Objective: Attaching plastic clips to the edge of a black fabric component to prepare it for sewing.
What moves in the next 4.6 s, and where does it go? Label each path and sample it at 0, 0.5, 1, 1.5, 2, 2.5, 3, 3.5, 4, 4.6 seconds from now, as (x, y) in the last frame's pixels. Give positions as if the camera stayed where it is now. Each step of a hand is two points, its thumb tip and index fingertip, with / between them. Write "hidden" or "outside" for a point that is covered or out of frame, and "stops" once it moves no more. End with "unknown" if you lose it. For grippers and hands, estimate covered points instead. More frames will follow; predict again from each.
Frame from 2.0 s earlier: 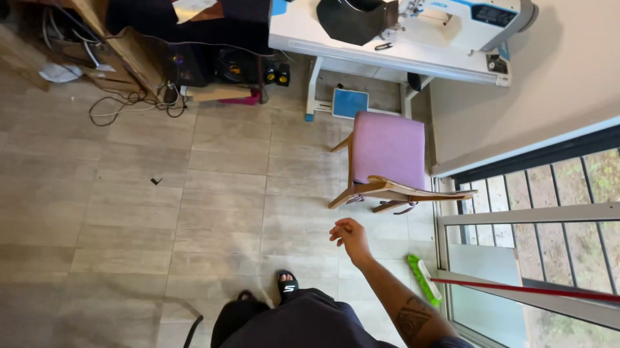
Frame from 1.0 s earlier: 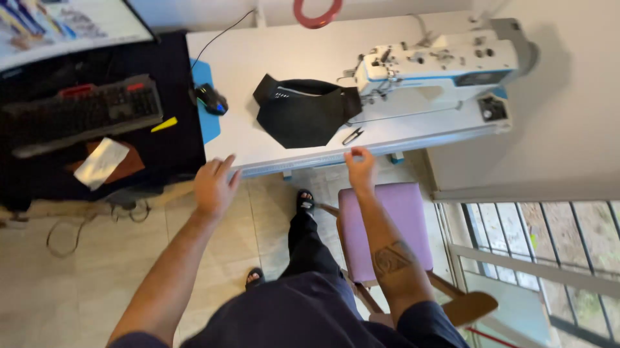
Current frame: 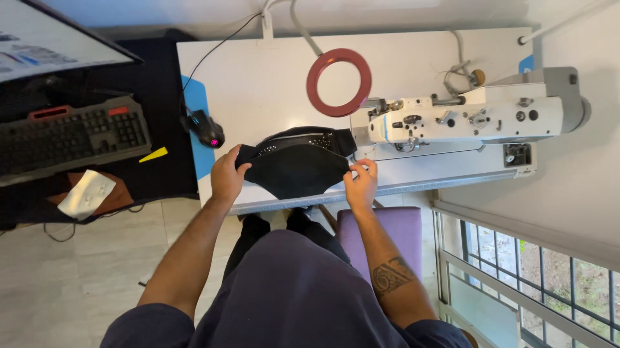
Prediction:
plain black fabric panel: (296, 171) (280, 160) (278, 158) (279, 169) (279, 171) (281, 179) (289, 178) (280, 210) (277, 156) (277, 155)
studded black pouch: (298, 141) (262, 136) (247, 133) (215, 138) (215, 138) (215, 138) (215, 138) (215, 138) (215, 138) hidden
left hand: (250, 163)/(240, 146) (228, 157)/(218, 162) (226, 143)/(216, 152) (236, 166)/(212, 144) (238, 166)/(199, 145) (236, 182)/(208, 169) (243, 178)/(223, 170) (211, 201)/(216, 200) (215, 157)/(215, 155) (221, 157)/(218, 158)
right hand: (349, 173)/(350, 170) (334, 151)/(333, 147) (330, 153)/(332, 154) (327, 162)/(331, 164) (322, 157)/(329, 159) (324, 171)/(330, 173) (334, 164)/(337, 164) (351, 191)/(352, 189) (333, 154)/(334, 157) (330, 152)/(331, 151)

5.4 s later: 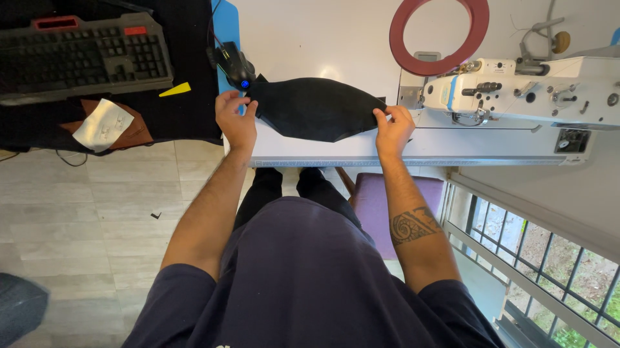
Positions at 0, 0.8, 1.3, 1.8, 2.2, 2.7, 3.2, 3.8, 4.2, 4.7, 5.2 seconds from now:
left hand: (255, 101)/(250, 100) (256, 101)/(250, 99) (256, 99)/(246, 90) (254, 100)/(243, 86) (263, 94)/(257, 98) (256, 85)/(250, 65) (257, 85)/(252, 69) (254, 84)/(250, 74) (255, 84)/(250, 75) (253, 86)/(250, 76) (255, 89)/(249, 78)
right hand: (376, 110)/(380, 111) (376, 110)/(382, 109) (376, 110)/(387, 101) (375, 110)/(382, 104) stops

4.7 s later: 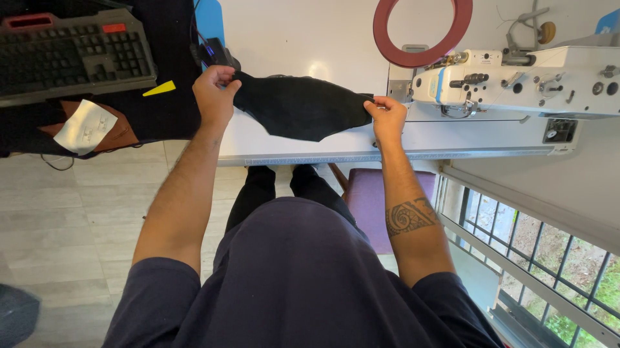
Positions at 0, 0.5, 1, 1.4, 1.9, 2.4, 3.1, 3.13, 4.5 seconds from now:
plain black fabric panel: (301, 108) (302, 110) (303, 109) (306, 108) (309, 116) (308, 121) (307, 130) (307, 132) (314, 128)
studded black pouch: hidden hidden hidden hidden (310, 89) (307, 94) (309, 103) stops
left hand: (239, 81)/(235, 71) (241, 84)/(235, 73) (235, 84)/(237, 85) (245, 85)/(249, 85) (253, 92)/(241, 80) (253, 98)/(251, 93) (252, 104)/(252, 99) (252, 104)/(252, 100) (268, 102)/(267, 96)
right hand: (366, 102)/(371, 98) (365, 106)/(371, 101) (366, 102)/(371, 99) (368, 101)/(372, 100) (377, 111)/(381, 110) (376, 118)/(380, 120) (377, 121)/(382, 123) (375, 121)/(380, 123) (372, 120)/(377, 112)

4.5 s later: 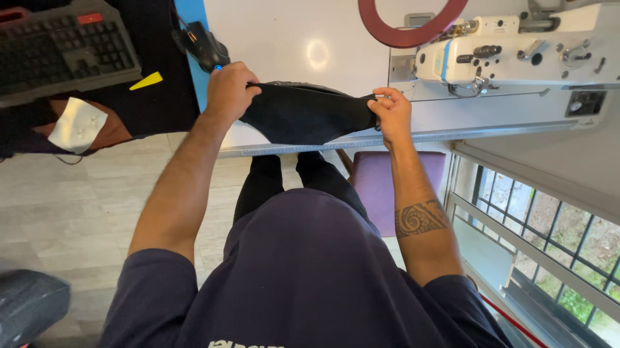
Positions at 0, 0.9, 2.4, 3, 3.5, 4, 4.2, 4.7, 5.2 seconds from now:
plain black fabric panel: (308, 115) (308, 111) (302, 115) (294, 115) (294, 118) (295, 116) (303, 118) (309, 123) (198, 218)
studded black pouch: (306, 87) hidden hidden hidden hidden (287, 85) (291, 87) (315, 98) (179, 209)
left hand: (258, 90)/(257, 84) (265, 72)/(267, 79) (264, 94)/(264, 89) (263, 92)/(264, 87) (262, 90)/(264, 86) (257, 97)/(256, 87) (265, 101)/(262, 75) (294, 98)/(288, 103) (177, 243)/(181, 244)
right hand: (371, 103)/(376, 94) (373, 101)/(377, 94) (377, 88)/(365, 80) (298, 80)/(290, 75) (274, 80)/(268, 74) (337, 92)/(351, 92) (361, 112)/(379, 100) (355, 109)/(362, 105) (229, 184)/(230, 180)

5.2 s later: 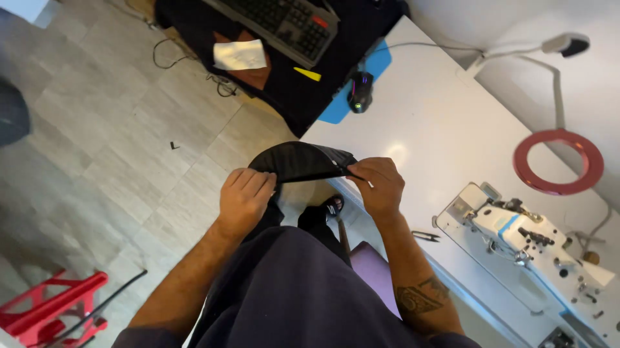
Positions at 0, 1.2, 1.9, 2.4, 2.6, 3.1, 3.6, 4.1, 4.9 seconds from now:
plain black fabric panel: (305, 174) outside outside outside outside outside outside outside outside
studded black pouch: (302, 158) outside hidden hidden hidden hidden hidden hidden outside
left hand: (276, 176)/(275, 179) outside outside outside outside outside outside outside outside
right hand: (346, 173)/(350, 171) outside outside outside outside outside outside outside outside

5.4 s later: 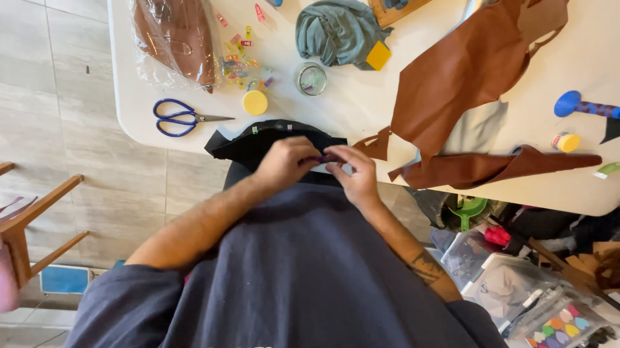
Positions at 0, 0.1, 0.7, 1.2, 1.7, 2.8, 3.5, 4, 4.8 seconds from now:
plain black fabric panel: (263, 148) (263, 148) (274, 149) (273, 150) (259, 155) (282, 147) (286, 145) (267, 150) (256, 152)
green plastic sewing clip: (255, 130) (255, 130) (255, 130) (255, 130) (255, 130) (260, 121) (266, 119) (258, 124) (255, 126)
small purple plastic sewing clip: (290, 127) (290, 127) (290, 127) (290, 127) hidden (296, 122) (303, 120) (295, 124) hidden
larger purple plastic sewing clip: (325, 159) (323, 168) (348, 136) (345, 135) (342, 134) (348, 133) (356, 131) hidden hidden
left hand: (316, 158)/(317, 153) (323, 172)/(324, 167) (334, 143)/(342, 114) (335, 145)/(341, 117) (320, 157)/(321, 122) (227, 129)/(214, 112) (232, 125)/(226, 121) (240, 134)/(230, 127) (237, 140)/(225, 127)
right hand: (327, 162)/(329, 148) (324, 169)/(326, 159) (351, 135)/(352, 131) (342, 136)/(343, 130) (342, 140)/(354, 121) (347, 139)/(351, 141) (353, 139)/(358, 140) (302, 135)/(301, 130) (264, 85)/(270, 89)

